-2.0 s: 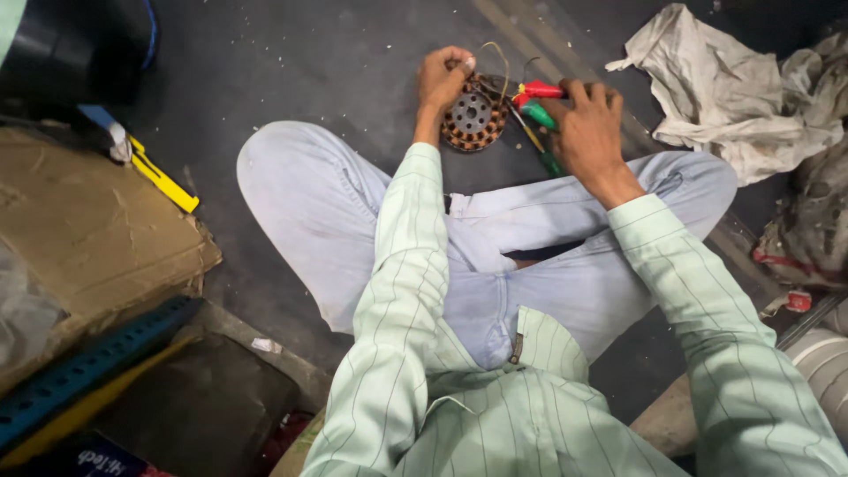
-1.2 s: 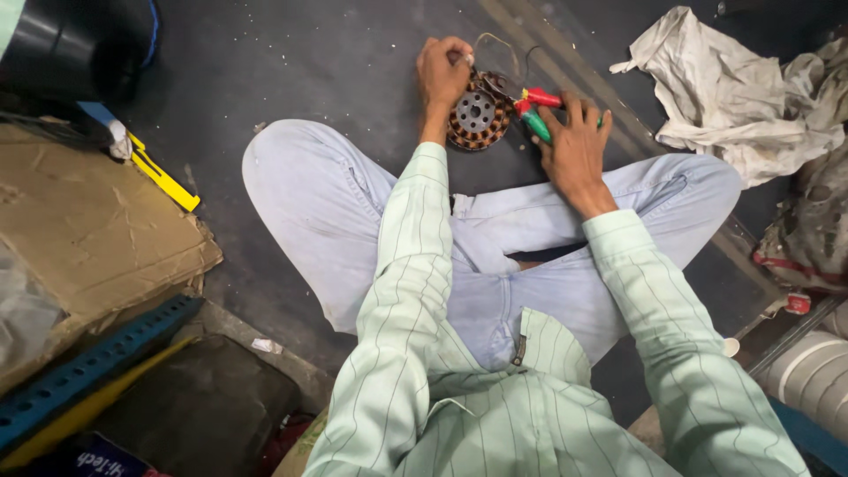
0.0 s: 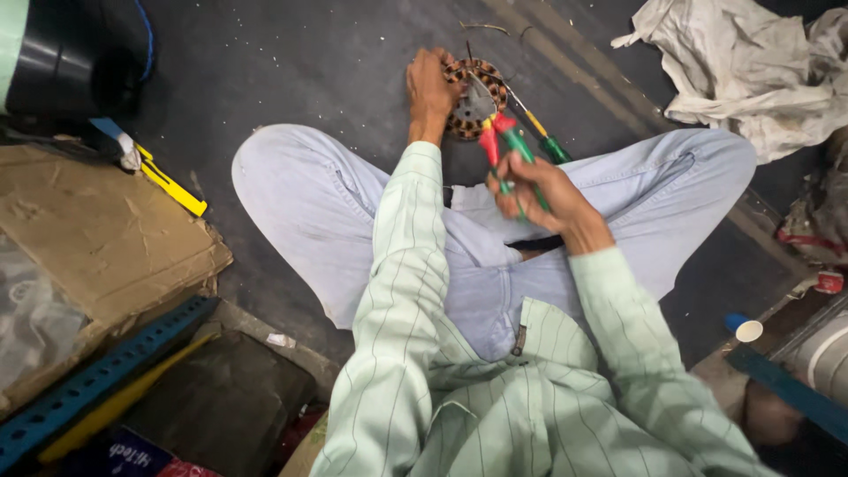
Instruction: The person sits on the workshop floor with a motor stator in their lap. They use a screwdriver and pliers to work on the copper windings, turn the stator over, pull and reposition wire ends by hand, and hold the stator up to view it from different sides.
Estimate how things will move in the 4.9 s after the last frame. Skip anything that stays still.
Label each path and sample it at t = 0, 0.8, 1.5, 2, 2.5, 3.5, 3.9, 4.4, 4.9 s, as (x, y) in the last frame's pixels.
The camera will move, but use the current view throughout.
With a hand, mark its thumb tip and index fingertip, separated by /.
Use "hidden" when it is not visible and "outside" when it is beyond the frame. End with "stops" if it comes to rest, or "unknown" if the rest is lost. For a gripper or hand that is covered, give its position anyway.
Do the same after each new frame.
round motor stator with copper windings: (472, 98) (457, 96) (464, 104) (464, 102) (477, 114) (469, 76) (472, 79) (477, 85) (478, 93)
pliers with red and green handles: (497, 133) (562, 90) (618, 115) stops
left hand: (459, 71)/(449, 47) (450, 94)/(449, 52) (474, 89)/(475, 66) (472, 83)/(469, 63) (472, 116)/(482, 92) (475, 86)/(474, 56) (473, 86)/(477, 60) (478, 101)/(478, 66) (475, 107)/(475, 75)
right hand: (513, 167)/(500, 185) (510, 92)/(520, 59) (492, 74)/(497, 74) (485, 71)/(487, 67) (560, 17)/(566, 15) (496, 80)/(498, 73) (490, 86)/(500, 79) (511, 70)/(511, 65) (504, 90)/(501, 84)

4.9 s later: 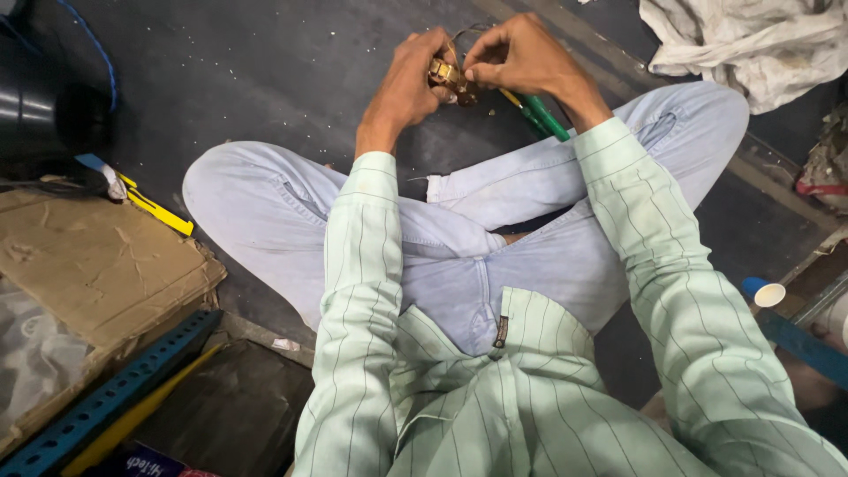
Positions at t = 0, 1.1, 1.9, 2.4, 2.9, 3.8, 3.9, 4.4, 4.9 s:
round motor stator with copper windings: (450, 80) (452, 61) (432, 53) (438, 54) (443, 57) (442, 46) (442, 48) (439, 55) (438, 48)
screwdriver with green handle and yellow shaft: (517, 102) (517, 102) (517, 102) (517, 102) (517, 102) (517, 102) (517, 102) (486, 99) (459, 97)
left hand: (450, 94)/(444, 61) (455, 71)/(443, 37) (426, 40)/(413, 9) (436, 46)/(417, 22) (446, 57)/(418, 44) (445, 62)/(435, 31) (440, 63)/(432, 31) (438, 54)/(429, 28) (437, 40)/(429, 19)
right hand: (477, 72)/(474, 66) (469, 71)/(468, 65) (487, 65)/(492, 56) (462, 46)/(468, 37) (468, 47)/(474, 49) (530, 38)/(533, 30) (523, 60)/(526, 50) (510, 45)/(514, 44) (473, 83)/(469, 69)

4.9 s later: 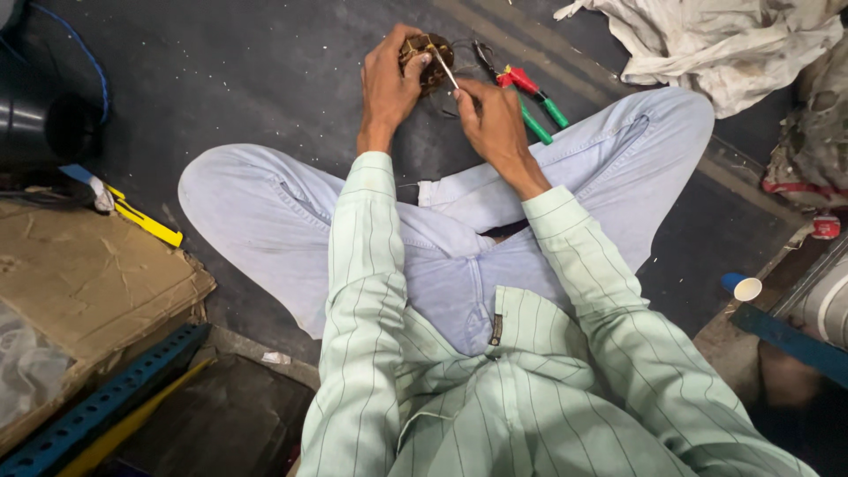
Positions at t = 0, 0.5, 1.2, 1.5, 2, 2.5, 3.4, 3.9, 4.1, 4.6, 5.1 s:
round motor stator with copper windings: (425, 61) (424, 60) (432, 62) (430, 61) (411, 71) (412, 69) (434, 69) (447, 78) (443, 76) (453, 78) (451, 76)
screwdriver with green handle and yellow shaft: (453, 82) (445, 77) (446, 64) (472, 89) (453, 82) (440, 89) (461, 60) (509, 7) (486, 90) (479, 116) (479, 116)
left hand: (424, 54)/(416, 34) (425, 47)/(413, 33) (424, 49)/(418, 36) (415, 38)/(409, 24) (390, 42)/(379, 29) (394, 41)/(384, 32) (423, 56)/(422, 29) (432, 76)/(442, 49) (427, 74)/(435, 45) (437, 80)/(443, 52) (441, 78)/(447, 50)
right hand: (460, 92)/(455, 80) (443, 86)/(443, 72) (445, 73)/(447, 60) (468, 39)/(460, 42) (458, 117)/(461, 73) (455, 119)/(450, 82) (474, 76)/(465, 50) (526, 30)/(520, 17) (500, 115)/(499, 92) (467, 70)/(460, 46) (476, 60)/(479, 54)

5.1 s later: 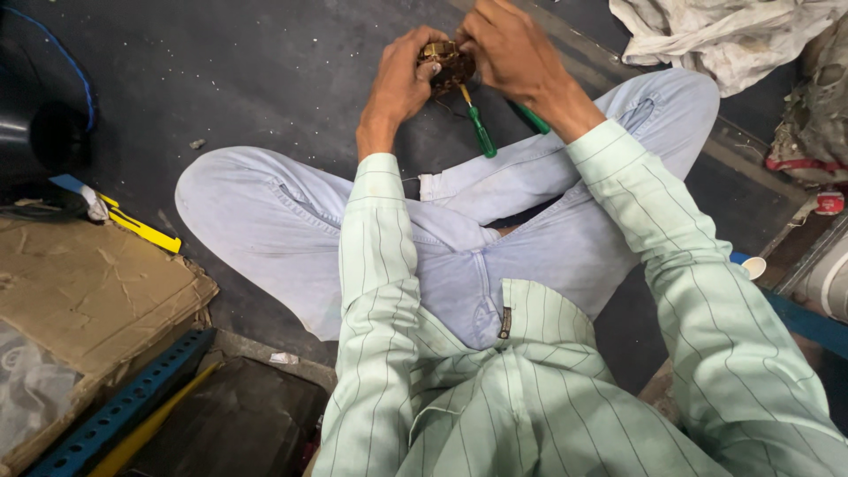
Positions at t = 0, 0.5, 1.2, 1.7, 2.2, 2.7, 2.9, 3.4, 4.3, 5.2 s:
round motor stator with copper windings: (447, 65) (445, 64) (437, 64) (447, 65) (417, 49) (439, 38) (400, 70) (437, 67) (460, 82) (465, 114)
left hand: (436, 67)/(441, 38) (435, 61)/(437, 34) (438, 68)/(441, 38) (437, 69)/(438, 42) (387, 22)/(382, 9) (344, 49)/(382, 17) (318, 34)/outside (367, 39)/(437, 28) (465, 145)/(470, 34) (465, 153)/(472, 59)
right hand: (472, 47)/(475, 41) (484, 35)/(482, 31) (462, 57)/(462, 43) (477, 43)/(492, 38) (460, 61)/(465, 36) (469, 81)/(492, 31) (404, 138)/(407, 108) (481, 103)/(481, 98) (474, 104)/(474, 94) (480, 99)/(478, 94)

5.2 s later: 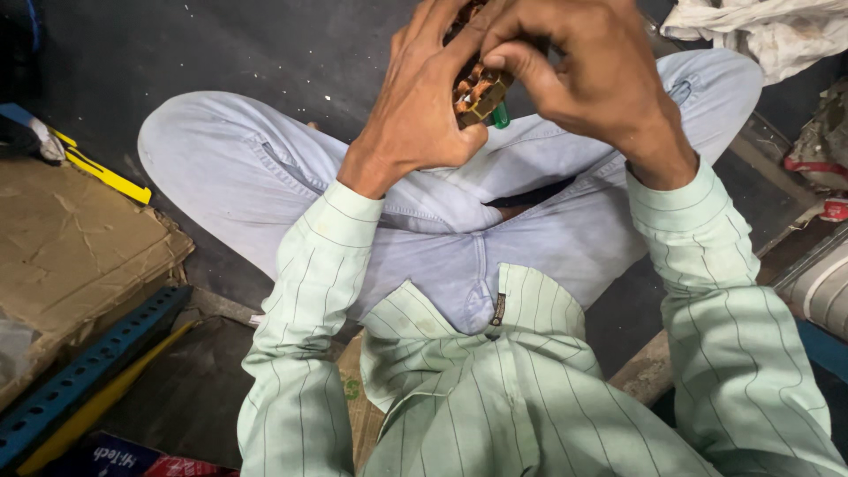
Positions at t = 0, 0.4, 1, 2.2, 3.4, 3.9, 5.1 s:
round motor stator with copper windings: (481, 73) (478, 64) (473, 52) (468, 48) (429, 1) outside (439, 6)
screwdriver with green handle and yellow shaft: (500, 113) (500, 113) hidden hidden (485, 50) (512, 63) (491, 68)
left hand: (475, 119)/(497, 6) (471, 112)/(482, 8) (446, 131)/(466, 1) (472, 104)/outside (425, 10)/outside (453, 10)/outside (439, 9)/outside
right hand: (502, 57)/(500, 51) (541, 4)/(535, 13) (480, 90)/(493, 65) (490, 86)/(493, 72) (487, 92)/(504, 53) (523, 102)/(524, 67) (512, 83)/(491, 72)

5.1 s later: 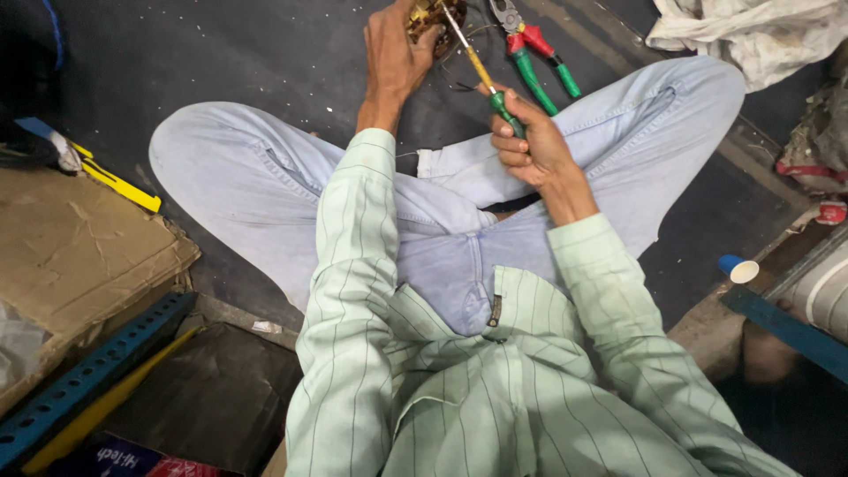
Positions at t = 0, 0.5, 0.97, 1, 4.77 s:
screwdriver with green handle and yellow shaft: (486, 80) (464, 68) (447, 58) (447, 56) (484, 83)
right hand: (507, 93)/(487, 84) (468, 96)/(475, 72) (449, 85)/(455, 65) (449, 84)/(454, 65) (478, 14)/(486, 14)

